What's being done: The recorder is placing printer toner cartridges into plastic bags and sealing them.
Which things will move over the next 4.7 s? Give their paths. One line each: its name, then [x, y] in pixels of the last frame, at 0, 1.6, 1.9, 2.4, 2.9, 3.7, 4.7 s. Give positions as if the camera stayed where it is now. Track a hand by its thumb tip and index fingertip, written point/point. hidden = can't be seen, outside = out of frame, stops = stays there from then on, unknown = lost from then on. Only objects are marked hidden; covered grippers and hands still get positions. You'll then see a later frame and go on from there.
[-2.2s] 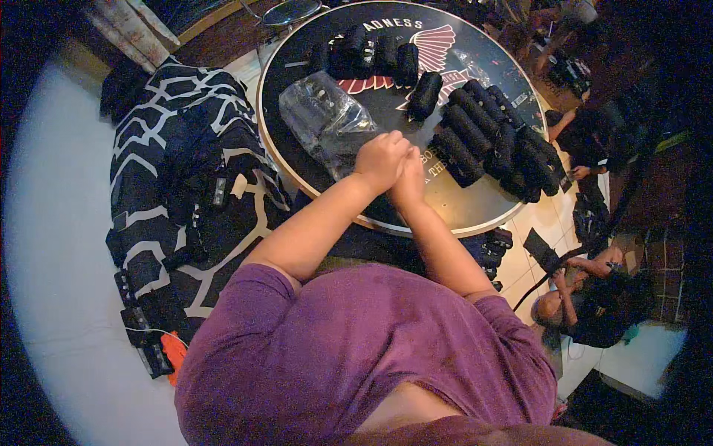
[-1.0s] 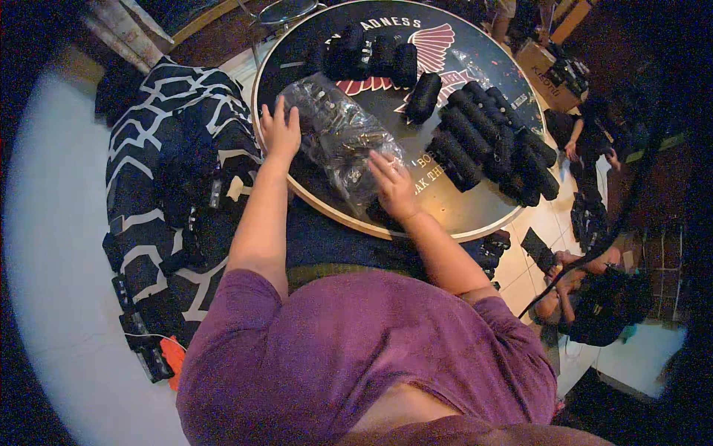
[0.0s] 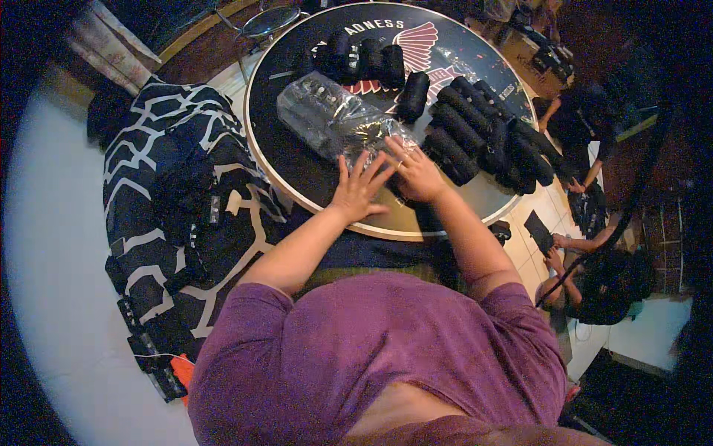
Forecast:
clear plastic bag of black rolls: [343, 125] [431, 199] [443, 206] [438, 213] [444, 213] [440, 219] [440, 223]
left hand: [388, 213]/[392, 172] [399, 234]/[387, 158] [408, 241]/[403, 168] [406, 238]/[410, 191] [404, 221]/[412, 190] [429, 173]/[428, 166] [425, 150]/[436, 157]
right hand: [403, 176]/[381, 154] [446, 183]/[435, 174] [475, 192]/[462, 183] [489, 206]/[485, 200] [516, 218]/[508, 207] [481, 218]/[476, 193] [478, 209]/[446, 168]

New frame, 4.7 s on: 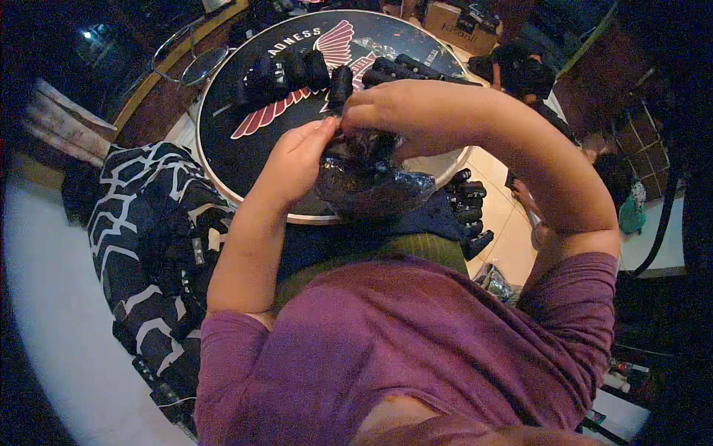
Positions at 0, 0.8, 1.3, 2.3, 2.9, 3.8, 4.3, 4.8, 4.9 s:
clear plastic bag of black rolls: [370, 178] [369, 179] [374, 200] [373, 190] [361, 186] [360, 200] [374, 203] stops
left hand: [331, 120]/[349, 125] [325, 116]/[346, 114] [330, 118]/[348, 111] [337, 128]/[356, 116] [329, 119]/[353, 109] [330, 120]/[359, 115] [331, 118]/[357, 113] [342, 125]/[370, 125] [339, 120]/[367, 121]
right hand: [400, 152]/[353, 127] [378, 162]/[351, 143] [372, 176]/[367, 174] [383, 179]/[368, 145] [373, 171]/[366, 143] [378, 191]/[342, 171] [382, 184]/[371, 177] [388, 229]/[353, 183] [392, 228]/[357, 184]

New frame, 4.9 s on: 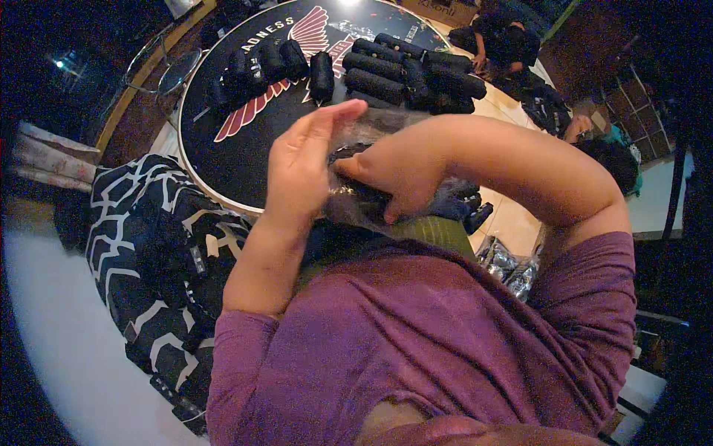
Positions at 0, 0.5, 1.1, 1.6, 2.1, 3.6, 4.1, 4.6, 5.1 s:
clear plastic bag of black rolls: [368, 192] [359, 152] [341, 141] [339, 142] [328, 158] [343, 151] [351, 141] [338, 146] [338, 144]
left hand: [325, 110]/[356, 108] [284, 84]/[317, 81] [236, 138]/[258, 84] [279, 137]/[292, 113] [268, 191]/[279, 113] [318, 133]/[311, 113] [287, 118]/[301, 116] [272, 119]/[287, 99] [304, 115]/[304, 110]
right hand: [394, 218]/[351, 174] [435, 159]/[418, 132] [405, 136]/[412, 70] [369, 165]/[391, 77] [346, 146]/[348, 113] [404, 137]/[390, 123] [392, 137]/[381, 66] [373, 96]/[370, 97] [367, 93]/[363, 88]

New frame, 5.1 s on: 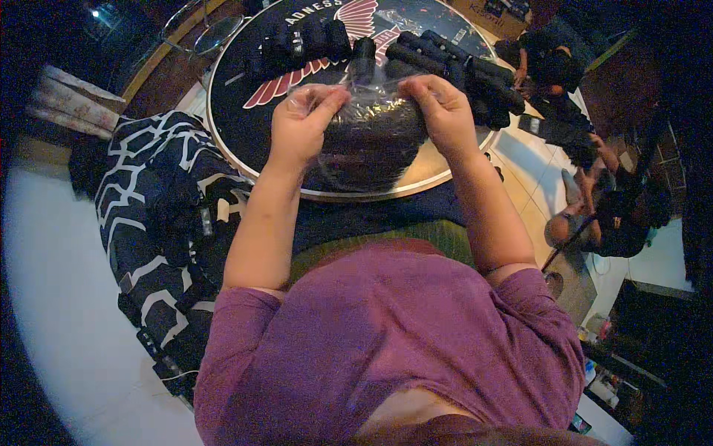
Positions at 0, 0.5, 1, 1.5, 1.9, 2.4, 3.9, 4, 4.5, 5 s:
clear plastic bag of black rolls: [370, 132] [356, 145] [352, 149] [362, 129] [363, 128] [367, 126] [374, 130] [375, 133] [367, 136] [346, 142]
left hand: [341, 96]/[341, 91] [337, 91]/[339, 93] [337, 90]/[338, 92] [326, 90]/[328, 90] [324, 89]/[326, 89] [325, 97]/[321, 88] [351, 116]/[346, 100] [354, 117]/[353, 100] [347, 117]/[353, 96] [346, 107]/[341, 66]
right hand: [408, 86]/[405, 80] [374, 129]/[351, 112] [368, 125]/[354, 108] [451, 165]/[450, 155] [454, 143]/[461, 150] [450, 131]/[473, 116] [403, 91]/[418, 67] [398, 98]/[390, 75] [381, 139]/[369, 99] [376, 145]/[365, 104]

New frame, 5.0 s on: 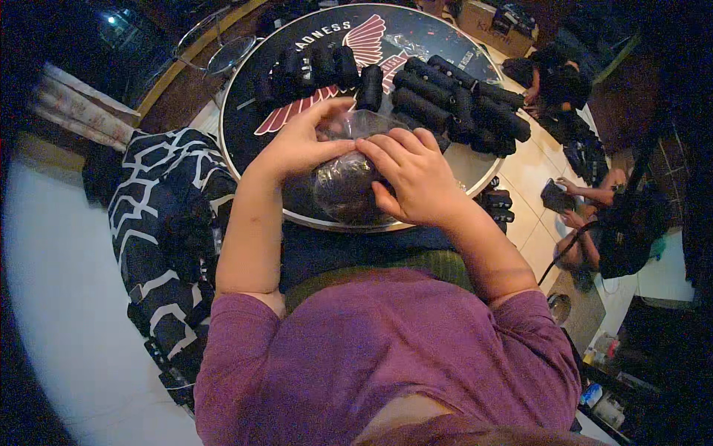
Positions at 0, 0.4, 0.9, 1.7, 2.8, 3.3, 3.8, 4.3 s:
clear plastic bag of black rolls: [350, 178] [350, 179] [371, 178] [380, 177] [390, 176] [389, 177] [386, 173] [380, 178]
small piece of clear tape: hidden [460, 182] [460, 182] [460, 182] [454, 184] [454, 184] [492, 153] [386, 179]
left hand: [351, 143]/[347, 101] [358, 136]/[357, 129] [368, 192]/[371, 150] [369, 197]/[367, 161] [366, 194]/[367, 169] [364, 194]/[366, 168] [371, 194]/[370, 171] [369, 184]/[375, 173]
right hand: [378, 183]/[367, 143] [369, 185]/[366, 143] [377, 190]/[380, 161] [379, 196]/[374, 180] [470, 187]/[471, 180] [467, 194]/[462, 188] [491, 155]/[494, 154] [400, 197]/[399, 185]

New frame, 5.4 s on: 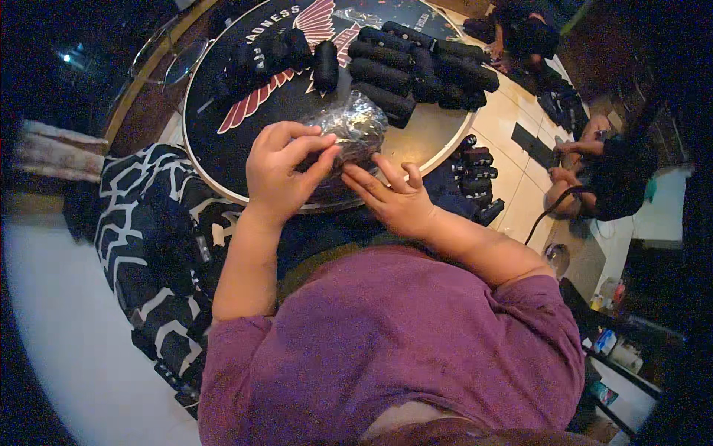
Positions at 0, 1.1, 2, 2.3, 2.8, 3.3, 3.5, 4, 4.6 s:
clear plastic bag of black rolls: [340, 147] [366, 177] [551, 247] [547, 289] [537, 302] [543, 307] [546, 309] hidden hidden
left hand: [328, 151]/[331, 139] [324, 158]/[338, 154] [435, 159]/[435, 148] [318, 125]/[320, 121] [267, 140]/[267, 138] [271, 159]/[268, 156] [273, 165]/[270, 162] [288, 203]/[286, 196] [289, 257]/[281, 243]
right hand: [373, 196]/[355, 177] [429, 176]/[399, 141] [553, 259]/[557, 250] [550, 293]/[552, 304] [545, 313]/[549, 314] [546, 304]/[542, 317] [550, 282]/[557, 289] [470, 148]/[485, 135] [461, 204]/[453, 193]

